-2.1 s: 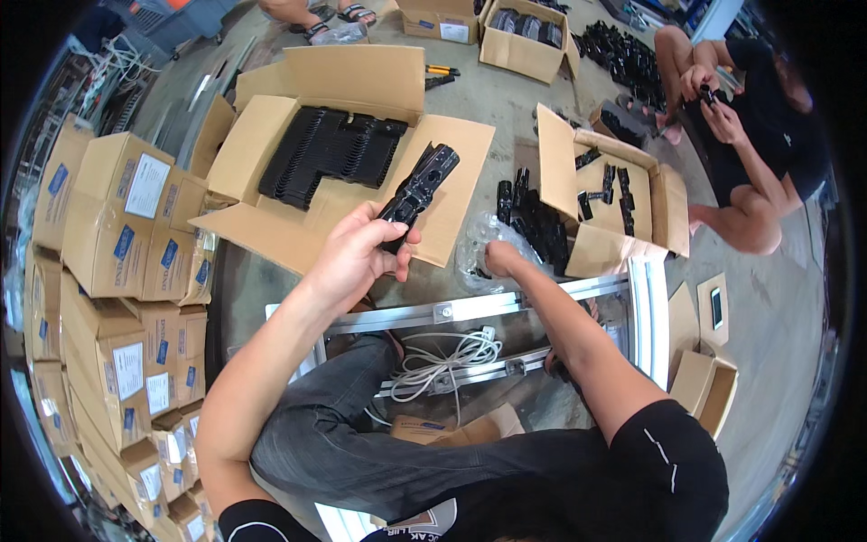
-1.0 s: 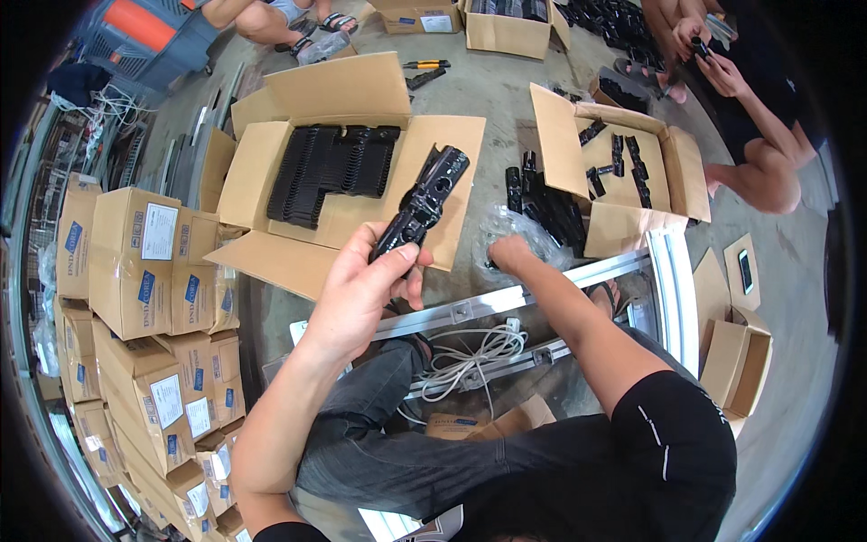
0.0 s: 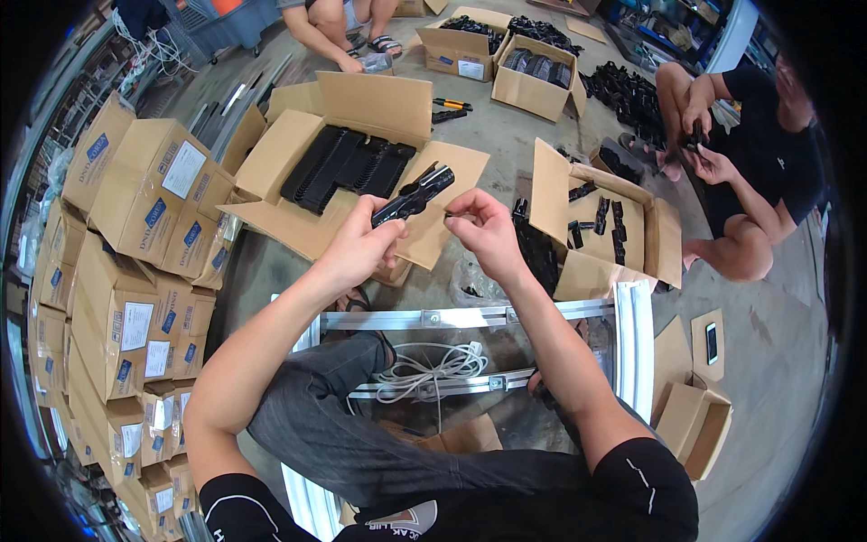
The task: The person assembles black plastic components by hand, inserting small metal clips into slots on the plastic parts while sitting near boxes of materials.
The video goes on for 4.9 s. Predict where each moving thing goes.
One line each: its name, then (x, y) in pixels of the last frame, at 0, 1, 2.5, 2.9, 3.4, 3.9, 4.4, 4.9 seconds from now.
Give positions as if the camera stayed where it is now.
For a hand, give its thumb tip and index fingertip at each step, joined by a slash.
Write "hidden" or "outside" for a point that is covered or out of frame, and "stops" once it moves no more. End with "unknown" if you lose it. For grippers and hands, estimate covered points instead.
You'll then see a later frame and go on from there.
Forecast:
black tubular joint assembly: (413, 198) (410, 223) (422, 214) (422, 214) (421, 215) stops
left hand: (401, 222)/(397, 213) (405, 228)/(405, 234) (401, 227)/(402, 229) (401, 227)/(403, 228) (402, 228)/(400, 228) stops
right hand: (448, 220)/(451, 211) (420, 242)/(421, 228) (418, 243)/(425, 229) (418, 239)/(426, 233) (419, 238)/(424, 226) (419, 240)/(424, 230) (419, 240)/(424, 230) (422, 247)/(430, 236)

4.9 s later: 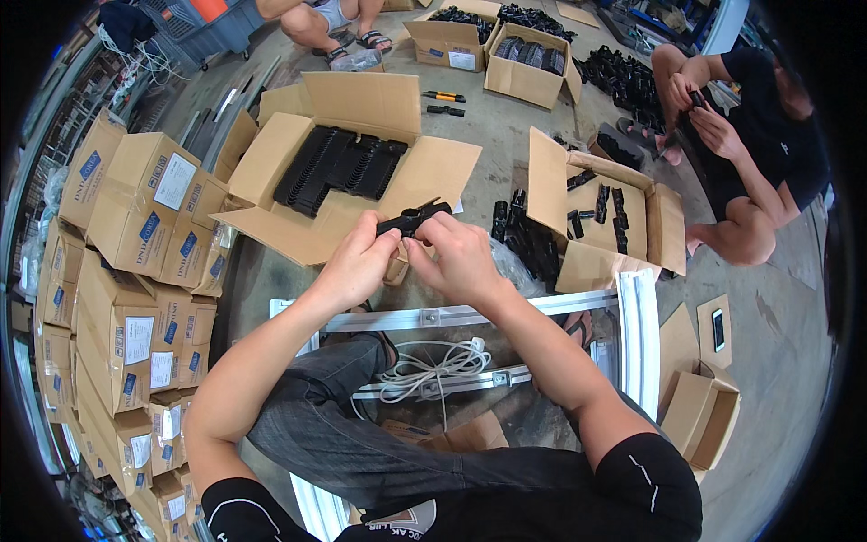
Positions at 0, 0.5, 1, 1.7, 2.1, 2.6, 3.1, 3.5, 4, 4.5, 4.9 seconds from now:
black tubular joint assembly: (412, 221) (409, 225) (407, 230) (410, 233) (413, 235) (410, 231) (407, 232) (410, 225) (421, 203) (428, 235) (420, 247)
left hand: (392, 231)/(388, 233) (392, 233)/(391, 235) (393, 233)/(393, 236) (395, 231)/(399, 237) (397, 230)/(403, 237) (394, 230)/(400, 237) (393, 228)/(401, 235) (388, 221)/(394, 227) (368, 204)/(406, 211) (416, 255)/(418, 236) (418, 268)/(415, 248)
right hand: (414, 248)/(422, 236) (413, 248)/(419, 235) (411, 249)/(421, 235) (411, 249)/(424, 236) (409, 251)/(425, 236) (412, 251)/(423, 234) (405, 250)/(423, 236) (413, 241)/(432, 222) (456, 203)/(450, 167) (443, 216)/(438, 203) (426, 233)/(421, 216)

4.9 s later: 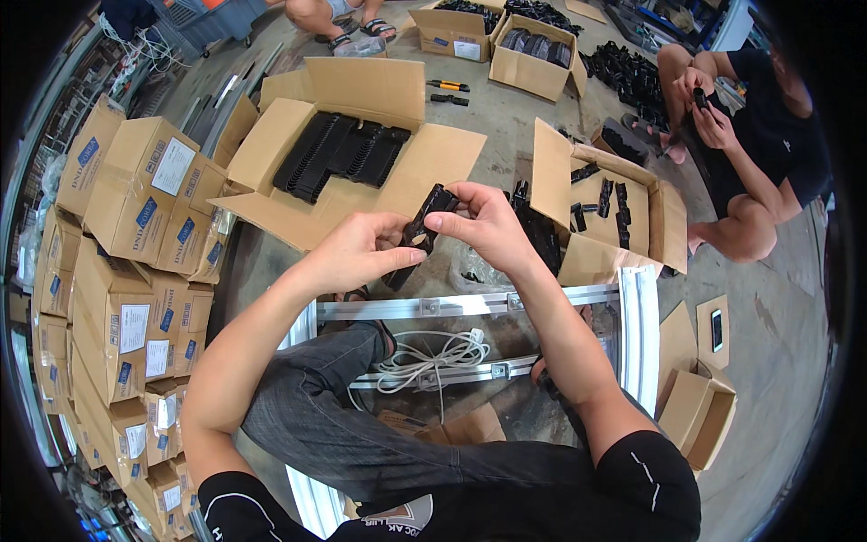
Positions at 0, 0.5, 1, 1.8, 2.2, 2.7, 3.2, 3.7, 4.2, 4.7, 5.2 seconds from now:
black tubular joint assembly: (421, 234) (423, 237) (416, 244) (415, 238) (410, 227) (394, 218) (393, 213) (404, 214) (411, 212) (413, 211) (410, 223)
small dark bolt: hidden hidden hidden hidden (460, 205) (452, 193) (443, 180) (425, 202) hidden hidden hidden
left hand: (419, 256)/(416, 236) (420, 262)/(419, 238) (420, 275)/(416, 255) (421, 250)/(421, 236) (416, 233)/(420, 221) (394, 203)/(407, 206) (393, 203)/(407, 199) (411, 222)/(415, 203) (417, 226)/(419, 203) (418, 228)/(418, 207) (416, 246)/(403, 232)
right hand: (428, 220)/(423, 203) (431, 220)/(426, 204) (422, 221)/(420, 210) (421, 225)/(414, 205) (451, 188)/(443, 191) (478, 200)/(472, 198) (460, 178)/(447, 171) (436, 198)/(435, 198) (435, 209)/(432, 203) (439, 209)/(437, 207) (416, 205)/(426, 203)

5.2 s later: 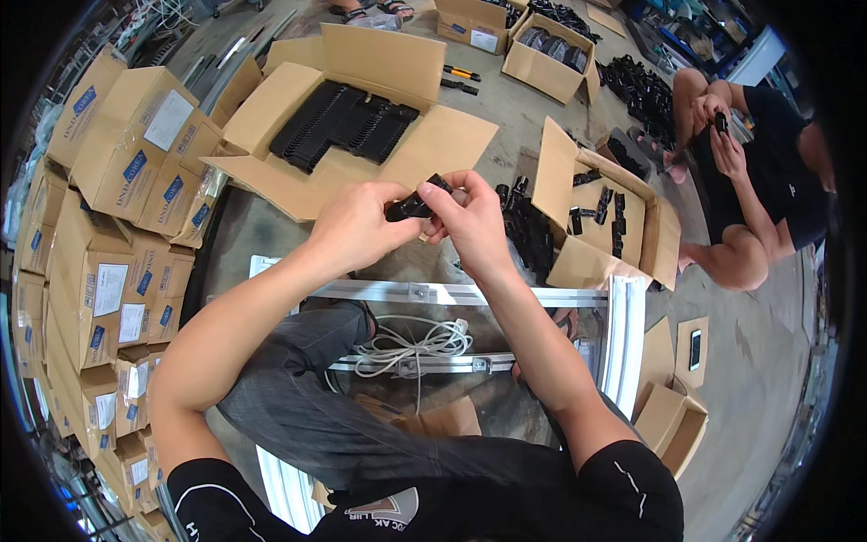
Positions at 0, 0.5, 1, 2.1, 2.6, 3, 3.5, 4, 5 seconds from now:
black tubular joint assembly: (417, 203) (421, 221) (415, 205) (390, 204) (384, 195) (397, 168) (429, 166) (422, 169) (420, 169)
small metal fastener: hidden hidden hidden hidden hidden (479, 201) (453, 169) (440, 173) hidden
left hand: (422, 228)/(408, 212) (416, 203)/(419, 211) (420, 209)/(430, 205) (388, 213)/(402, 203) (383, 208)/(394, 198) (401, 189)/(404, 173) (435, 190)/(428, 161) (420, 197)/(418, 163) (419, 196)/(418, 160)
right hand: (428, 184)/(435, 185) (443, 185)/(442, 180) (446, 182)/(442, 169) (460, 264)/(460, 261) (465, 254)/(468, 251) (480, 198)/(482, 195) (451, 178)/(459, 169) (442, 183)/(451, 173) (440, 183)/(449, 180)

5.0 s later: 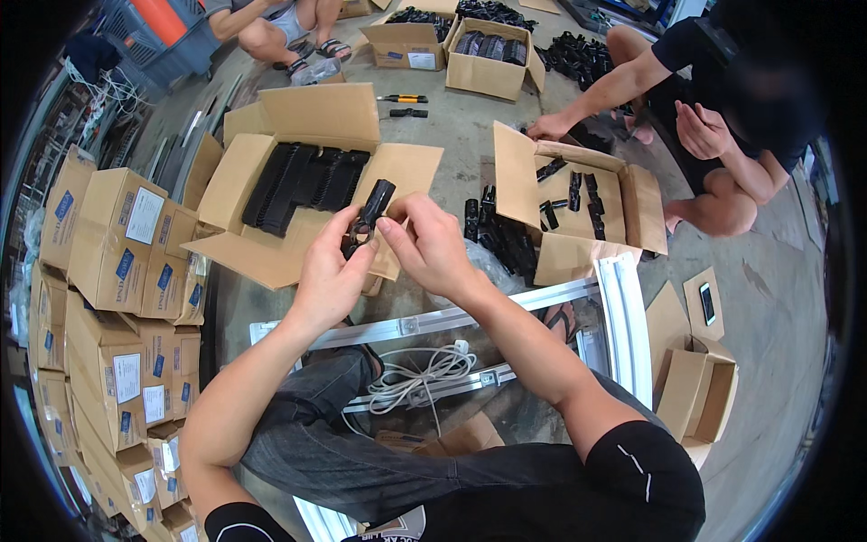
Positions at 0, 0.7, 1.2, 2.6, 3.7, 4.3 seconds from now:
black tubular joint assembly: (367, 218) (364, 223) (366, 221) (369, 226) (372, 239) (372, 235)
left hand: (372, 243)/(365, 209) (370, 247)/(365, 218) (371, 248)/(365, 216) (375, 250)/(370, 223) (375, 250)/(383, 235) (374, 252)/(381, 238)
right hand: (388, 226)/(396, 221) (386, 231)/(395, 220) (382, 229)/(394, 220) (385, 233)/(397, 224) (384, 240)/(393, 227) (388, 250)/(388, 225)

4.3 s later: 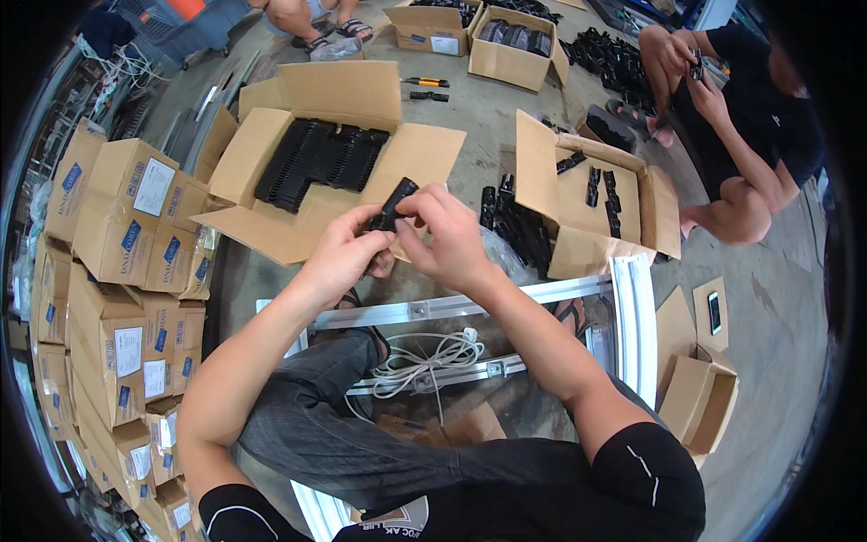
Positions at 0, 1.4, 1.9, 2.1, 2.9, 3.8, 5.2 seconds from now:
black joint half shell: hidden hidden hidden hidden (337, 199) (337, 221) (345, 210)
left hand: (390, 232)/(397, 219) (353, 251)/(346, 232) (320, 179)/(317, 164) (322, 195)/(321, 182) (325, 207)/(325, 186) (333, 233)/(330, 212) (339, 224)/(332, 204)
right hand: (404, 231)/(405, 205) (509, 210)/(517, 215) (493, 234)/(500, 236) (487, 239)/(492, 241) (490, 243)/(496, 247) (471, 264)/(475, 263) (467, 265)/(469, 268)

